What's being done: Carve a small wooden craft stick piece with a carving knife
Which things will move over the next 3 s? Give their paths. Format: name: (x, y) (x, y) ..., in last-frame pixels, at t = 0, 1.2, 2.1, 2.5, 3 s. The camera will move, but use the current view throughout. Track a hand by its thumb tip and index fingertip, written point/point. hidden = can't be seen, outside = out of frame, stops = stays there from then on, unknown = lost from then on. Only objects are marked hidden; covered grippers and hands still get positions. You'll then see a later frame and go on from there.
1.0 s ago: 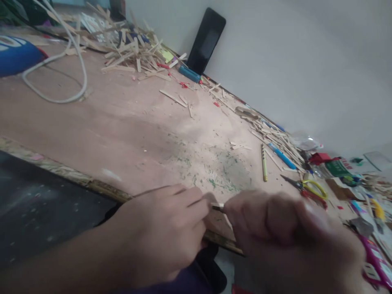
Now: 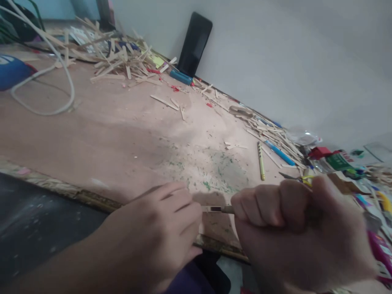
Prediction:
carving knife with olive-brown handle: (227, 210) (211, 213) (225, 207) (225, 207) (255, 212)
left hand: (205, 236)/(196, 233) (204, 239)/(191, 241) (205, 237)/(192, 242) (210, 238)/(195, 239) (208, 237)/(194, 239)
right hand: (338, 162)/(290, 216) (266, 183)/(280, 236) (281, 155)/(277, 212) (289, 156)/(276, 215) (231, 180)/(240, 227)

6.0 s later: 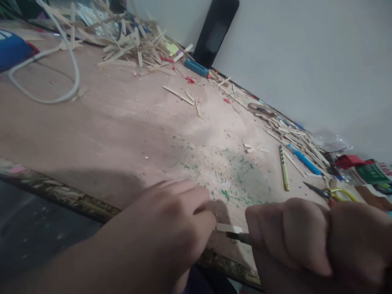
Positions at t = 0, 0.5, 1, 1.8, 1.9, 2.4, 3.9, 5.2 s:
carving knife with olive-brown handle: hidden (233, 233) (227, 232) (226, 251) (223, 241) hidden (231, 229) (217, 235)
small wooden craft stick piece: (225, 228) (223, 225) (223, 226) (222, 225) (220, 223) (218, 223) (225, 219) (217, 216)
left hand: (187, 229)/(192, 254) (193, 229)/(200, 244) (187, 231)/(195, 256) (176, 226)/(188, 247) (178, 223)/(189, 246) (173, 221)/(185, 244) (177, 232)/(192, 244) (175, 224)/(189, 240)

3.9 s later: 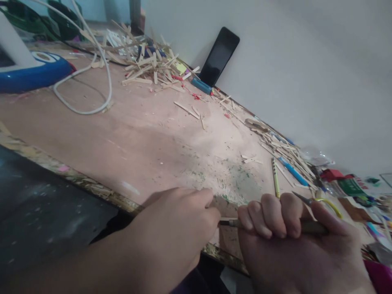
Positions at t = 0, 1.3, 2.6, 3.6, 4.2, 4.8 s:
carving knife with olive-brown handle: (234, 224) (226, 223) (224, 222) (248, 225) (247, 220) (292, 234)
small wooden craft stick piece: (227, 219) (221, 216) (219, 214) (217, 213) (215, 215) (222, 211)
left hand: (185, 230)/(198, 241) (184, 221)/(196, 237) (184, 220)/(197, 230) (197, 213)/(194, 225) (188, 210)/(194, 227) (194, 208)/(198, 228)
right hand: (321, 197)/(297, 238) (293, 182)/(289, 224) (285, 179)/(271, 213) (338, 200)/(306, 253) (283, 165)/(261, 190) (282, 212)/(269, 243)

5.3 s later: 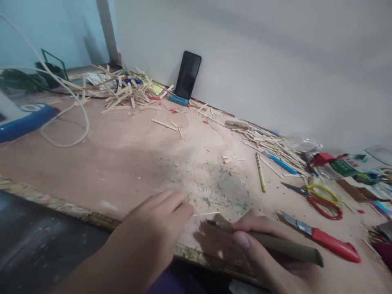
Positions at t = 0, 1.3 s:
carving knife with olive-brown handle: (260, 239) (241, 233)
small wooden craft stick piece: (205, 214) (199, 223)
left hand: (172, 212)/(184, 231) (181, 220)/(186, 243)
right hand: (230, 226)/(229, 236) (230, 226)/(218, 234)

